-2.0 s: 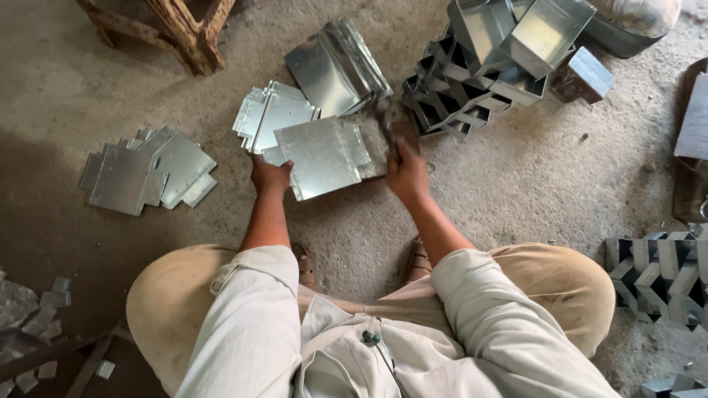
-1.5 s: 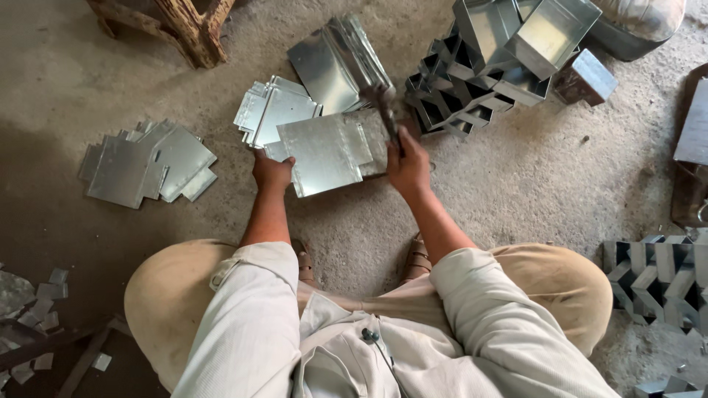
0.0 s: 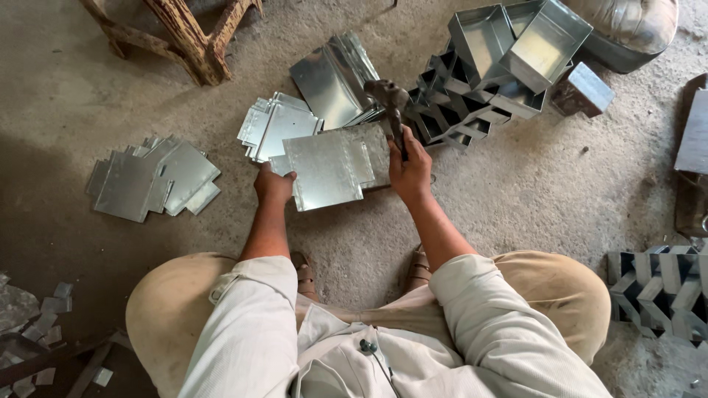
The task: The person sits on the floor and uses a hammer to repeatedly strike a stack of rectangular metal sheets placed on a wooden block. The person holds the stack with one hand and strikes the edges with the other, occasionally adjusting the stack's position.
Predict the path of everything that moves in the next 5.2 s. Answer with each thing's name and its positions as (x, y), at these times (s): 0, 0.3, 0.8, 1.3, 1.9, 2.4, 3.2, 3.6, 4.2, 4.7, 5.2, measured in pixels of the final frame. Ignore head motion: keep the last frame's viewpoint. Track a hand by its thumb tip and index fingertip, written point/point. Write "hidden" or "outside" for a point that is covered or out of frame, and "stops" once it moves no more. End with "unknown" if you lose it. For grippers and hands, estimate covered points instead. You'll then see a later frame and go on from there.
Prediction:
hammer: (394, 116) (386, 143) (385, 148) (392, 160) (396, 160) (380, 166) stops
notched metal sheet: (323, 170) (324, 172) (322, 172) (262, 140) (132, 180) stops
notched metal sheet with a hole: (284, 127) (284, 127) (284, 127) (284, 127) (284, 127) (284, 127) (288, 131) (290, 133) (275, 131) (273, 130) (270, 147)
left hand: (294, 174)/(269, 163) (294, 175)/(268, 164) (290, 174)/(268, 162) (204, 150)/(211, 161) (212, 166)/(220, 169) (282, 156)/(286, 165) (298, 167)/(299, 178) (302, 164)/(302, 177) (267, 160)/(273, 169) (249, 147)/(253, 150) (267, 172)/(259, 175)
right hand: (395, 146)/(401, 129) (392, 165)/(397, 149) (388, 172)/(394, 160) (389, 177)/(395, 159) (397, 166)/(415, 143) (414, 174)/(407, 153) (393, 192)/(387, 176) (391, 193)/(388, 178) (391, 191)/(387, 174) (392, 196)/(390, 180) (392, 201)/(390, 182)

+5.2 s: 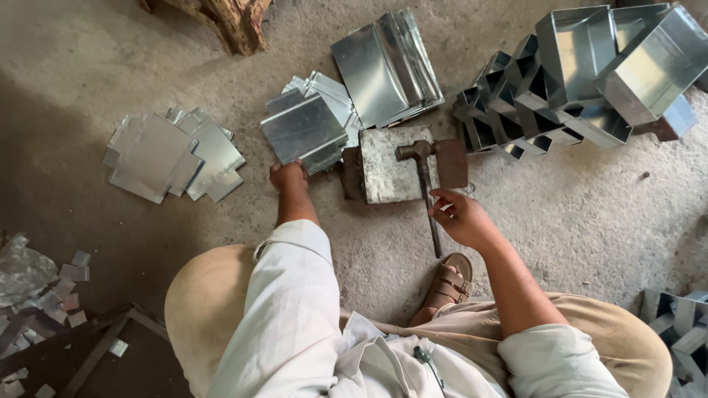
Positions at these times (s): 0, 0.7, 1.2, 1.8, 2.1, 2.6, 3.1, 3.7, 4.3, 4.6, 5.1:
hammer: (424, 177) (424, 177) (424, 177) (424, 177) (424, 177) (424, 177) (428, 182) (495, 189) (427, 179) (519, 162) (499, 150)
notched metal sheet with a hole: (303, 133) (303, 128) (303, 128) (304, 126) (304, 127) (300, 125) (284, 101) (345, 150) (352, 152) stops
notched metal sheet: hidden (309, 151) (309, 151) (309, 147) (311, 149) (305, 154) (295, 163) stops
left hand: (294, 155)/(284, 156) (284, 158)/(280, 158) (281, 161)/(282, 159) (310, 160)/(279, 178) (320, 163)/(298, 172) (299, 164)/(293, 169) (246, 122)/(246, 122) (311, 154)/(291, 156) (329, 157)/(300, 158) stops
right hand: (434, 212)/(432, 191) (431, 211)/(431, 192) (435, 211)/(432, 191) (432, 211)/(433, 191) (432, 211)/(431, 193) (438, 209)/(437, 188) (423, 205)/(431, 206) (452, 212)/(456, 209) (433, 197)/(433, 214) (503, 204)/(476, 202) (489, 202)/(465, 202)

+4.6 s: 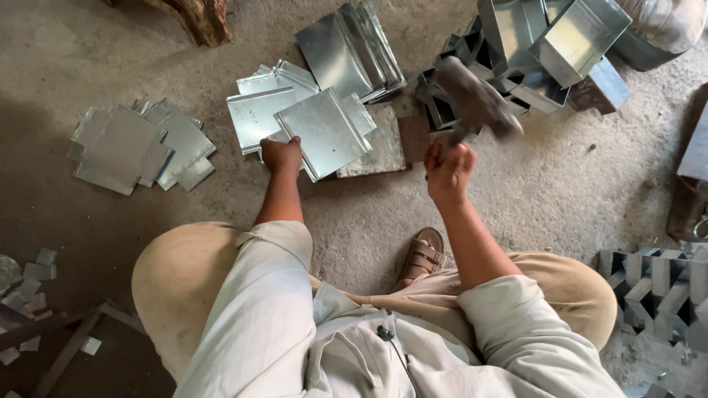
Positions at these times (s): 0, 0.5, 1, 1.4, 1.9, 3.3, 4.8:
hammer: (467, 116) (448, 107) (443, 105) (405, 122) (403, 125) (383, 151) (471, 159)
notched metal sheet with a hole: (323, 134) (322, 135) (325, 137) (328, 138) (329, 138) (329, 139) (339, 145)
right hand: (458, 158)/(437, 163) (446, 157)/(428, 163) (437, 148)/(425, 163) (414, 155)/(408, 167) (406, 157)/(405, 176) (395, 174)/(402, 182) (433, 165)/(435, 159)

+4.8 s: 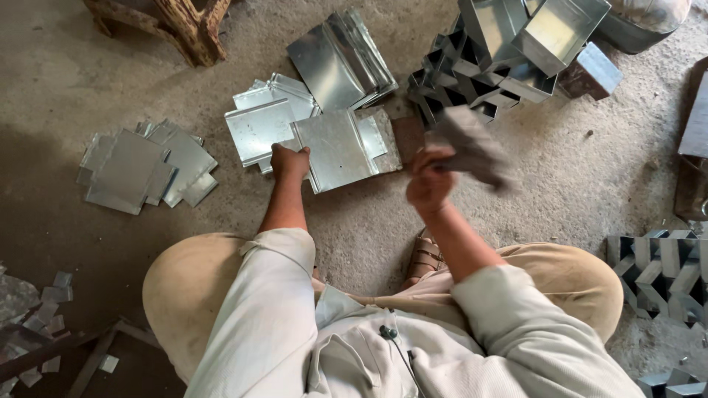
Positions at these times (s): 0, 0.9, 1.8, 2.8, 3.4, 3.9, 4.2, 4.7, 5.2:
hammer: (462, 155) (411, 97) (378, 150) (431, 142) (408, 136) (468, 139) (399, 88) (381, 121) (381, 134)
right hand: (426, 163)/(428, 157) (411, 142)/(410, 151) (388, 176)/(395, 177) (411, 165)/(413, 159) (394, 156)/(398, 156) (416, 150)/(421, 141) (406, 143)/(408, 143) (392, 156)/(398, 154) (393, 166)/(402, 159)

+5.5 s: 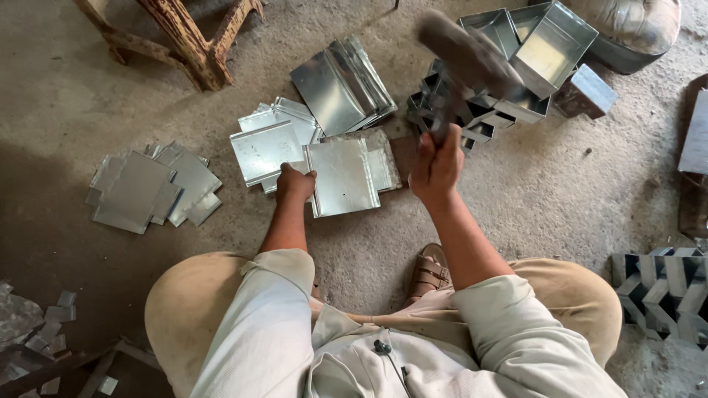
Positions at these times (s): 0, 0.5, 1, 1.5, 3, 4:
hammer: (458, 77) (401, 96) (391, 127) (448, 132) (410, 125) (411, 136)
notched metal sheet with a hole: (342, 177) (342, 179) (340, 180) (342, 174) (335, 165) (330, 158)
left hand: (315, 174)/(285, 167) (315, 175)/(288, 172) (314, 174)/(280, 167) (317, 167)/(288, 165) (306, 162)/(280, 163) (297, 154)/(275, 156)
right hand: (430, 142)/(432, 142) (404, 151)/(410, 147) (399, 169)/(405, 164) (451, 150)/(433, 146) (408, 160)/(409, 147) (411, 169)/(412, 158)

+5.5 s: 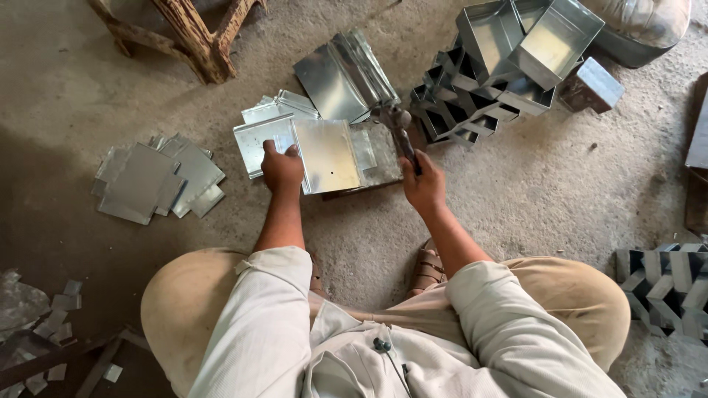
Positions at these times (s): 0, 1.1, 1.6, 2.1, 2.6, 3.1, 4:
hammer: (399, 133) (391, 138) (472, 115) (470, 115) (449, 103) (444, 160) (457, 122)
notched metal sheet with a hole: (326, 156) (328, 165) (352, 123) (355, 163) (343, 156) (336, 152) (338, 150)
left hand: (294, 148)/(276, 146) (294, 161)/(282, 166) (306, 145)/(304, 138) (310, 175)/(288, 168) (314, 166)/(307, 166) (320, 160)/(286, 163) (319, 159)/(272, 148)
right hand: (402, 161)/(408, 155) (394, 156)/(402, 153) (453, 110)/(452, 139) (450, 120)/(451, 130) (442, 131)/(443, 132) (407, 169)/(414, 157) (435, 154)/(434, 151)

